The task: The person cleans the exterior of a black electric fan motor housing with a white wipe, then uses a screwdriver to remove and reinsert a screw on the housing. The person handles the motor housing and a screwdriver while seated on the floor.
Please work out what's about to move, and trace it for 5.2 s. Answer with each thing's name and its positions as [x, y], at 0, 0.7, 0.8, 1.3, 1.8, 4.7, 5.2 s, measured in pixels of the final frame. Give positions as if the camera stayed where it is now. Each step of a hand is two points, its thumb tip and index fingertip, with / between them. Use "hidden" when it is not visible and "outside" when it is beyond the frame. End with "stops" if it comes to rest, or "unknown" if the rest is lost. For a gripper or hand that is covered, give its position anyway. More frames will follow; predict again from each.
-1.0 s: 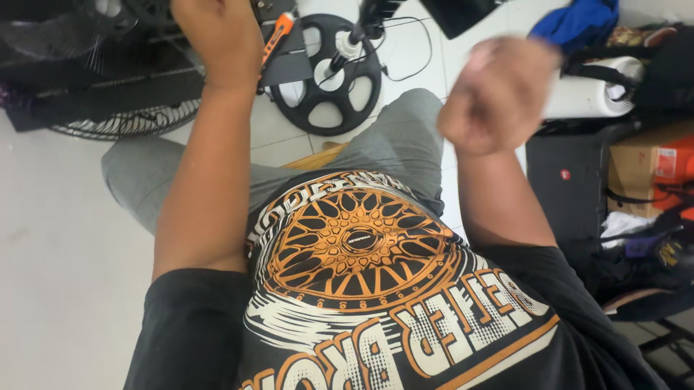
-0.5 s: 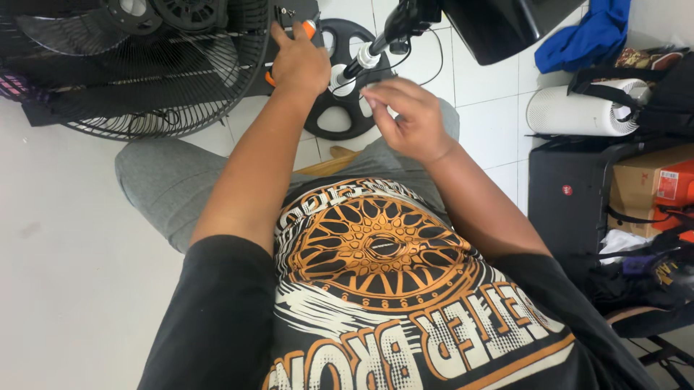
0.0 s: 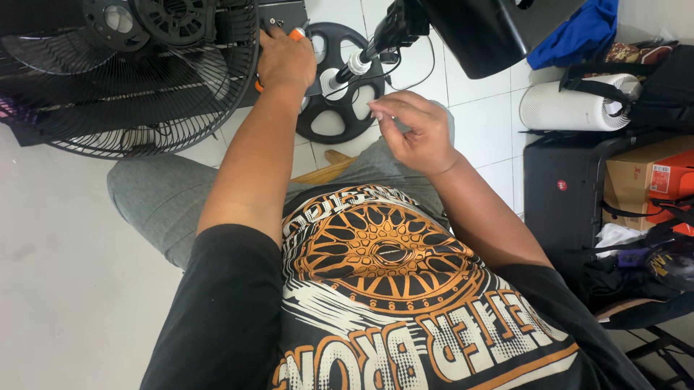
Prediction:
black fan motor housing: [488, 30] [488, 30] [488, 30] [488, 30] [488, 30] [481, 11] [475, 20]
small black plastic link arm: hidden [265, 29] [264, 27] [267, 24] [296, 34] hidden hidden
left hand: [301, 40]/[270, 32] [297, 35]/[266, 35] [297, 35]/[265, 36] [303, 35]/[270, 31] [329, 61]/[306, 37] [454, 74]/outside [407, 51]/outside
right hand: [382, 111]/[373, 104] [382, 108]/[374, 100] [383, 108]/[375, 100] [378, 105]/[371, 95] [342, 52]/[333, 41] [491, 57]/outside [486, 50]/outside

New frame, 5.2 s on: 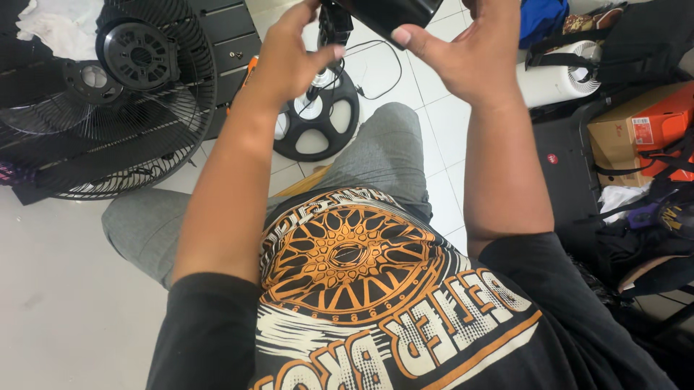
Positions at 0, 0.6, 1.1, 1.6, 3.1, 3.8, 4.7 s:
black fan motor housing: [388, 13] [390, 32] [385, 32] [338, 15] [329, 8] hidden hidden
left hand: [341, 54]/outside [336, 55]/[331, 25] [336, 58]/[340, 26] [352, 45]/[337, 6] [353, 28]/[326, 20] [320, 47]/[296, 26] [122, 60]/[137, 75]
right hand: [397, 38]/outside [469, 70]/[494, 10] [327, 67]/[339, 48] [348, 55]/[345, 37] [340, 34]/[342, 14] [336, 20]/[346, 12] [311, 77]/[316, 76]

